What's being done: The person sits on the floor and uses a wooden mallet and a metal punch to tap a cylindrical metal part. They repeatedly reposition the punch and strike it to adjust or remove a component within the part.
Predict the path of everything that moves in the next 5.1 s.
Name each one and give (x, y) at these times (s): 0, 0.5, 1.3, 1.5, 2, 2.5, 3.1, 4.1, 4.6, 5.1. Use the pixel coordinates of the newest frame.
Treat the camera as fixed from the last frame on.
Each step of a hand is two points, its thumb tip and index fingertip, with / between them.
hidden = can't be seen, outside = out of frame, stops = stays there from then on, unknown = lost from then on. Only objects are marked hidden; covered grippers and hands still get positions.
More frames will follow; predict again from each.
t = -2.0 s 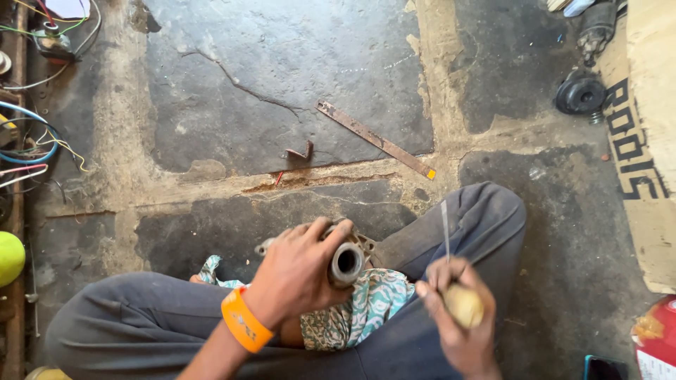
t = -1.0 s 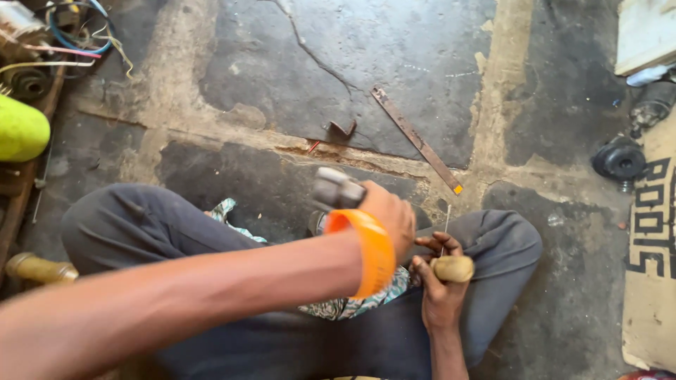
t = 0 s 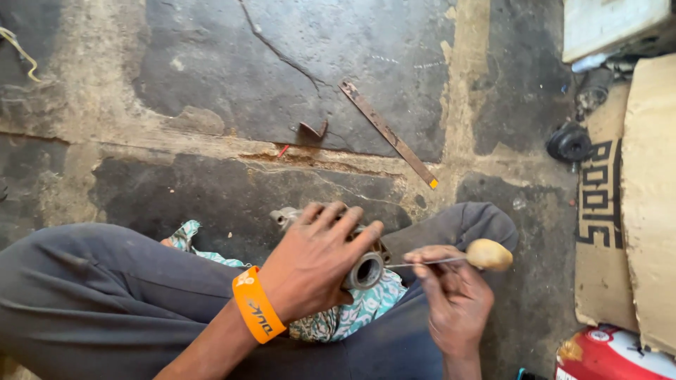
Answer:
cylindrical grey metal housing: (349, 256) (336, 256) (334, 256) (335, 257) (333, 257) (334, 254) stops
wooden-handled metal punch: (465, 258) (431, 265) (379, 232) (393, 202) (366, 209) (439, 232) (416, 258) (389, 256) (391, 268) (390, 257)
left hand: (343, 298)/(378, 222) (342, 298)/(365, 224) (341, 294)/(358, 221) (342, 290)/(361, 220) (338, 288)/(351, 221) (338, 289)/(355, 217) (339, 289)/(356, 217) (338, 291)/(356, 217) (335, 289)/(355, 217) (335, 286)/(354, 215)
right hand: (423, 268)/(427, 258) (391, 266)/(392, 257) (372, 261)/(371, 241) (380, 239)/(375, 227) (371, 247)/(369, 240) (402, 260)/(399, 246) (386, 269)/(390, 257) (381, 273)/(380, 258) (380, 276)/(378, 259) (380, 265)/(381, 250)

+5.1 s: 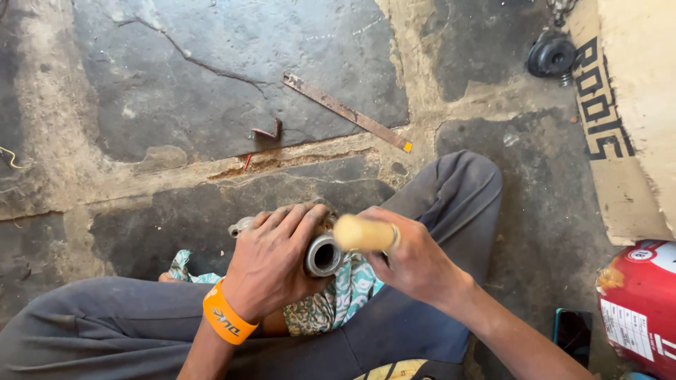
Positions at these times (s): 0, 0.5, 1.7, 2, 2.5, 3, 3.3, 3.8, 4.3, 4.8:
wooden-handled metal punch: (367, 235) (343, 188) (337, 185) (376, 290) (366, 304) (376, 292) (376, 295) (393, 278) (390, 253) (385, 249)
left hand: (327, 276)/(323, 204) (325, 275)/(319, 203) (323, 275)/(312, 204) (319, 279)/(314, 207) (315, 280)/(313, 206) (317, 279)/(313, 205) (315, 280)/(312, 206) stops
right hand: (359, 246)/(354, 232) (335, 219)/(346, 215) (330, 220)/(338, 219) (343, 260)/(344, 246) (341, 267)/(341, 253) (361, 257)/(351, 249) (358, 262)/(340, 259) (359, 259)/(346, 244) (366, 248)/(340, 243) (365, 245)/(339, 246)

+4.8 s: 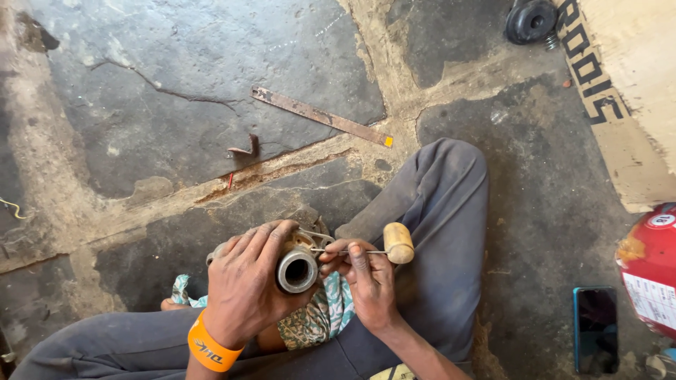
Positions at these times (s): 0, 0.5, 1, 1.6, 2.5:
cylindrical grey metal housing: (287, 260) (289, 260) (252, 253) (298, 250) (362, 213)
wooden-handled metal punch: (378, 249) (380, 238) (388, 219) (396, 213) (434, 200)
left hand: (314, 283)/(289, 219) (314, 285)/(290, 219) (304, 255)/(298, 205) (364, 283)/(364, 246) (170, 330)/(48, 361)
right hand: (357, 248)/(332, 252) (366, 238)/(341, 249) (376, 214)/(353, 225) (377, 217)/(360, 216) (414, 200)/(400, 189)

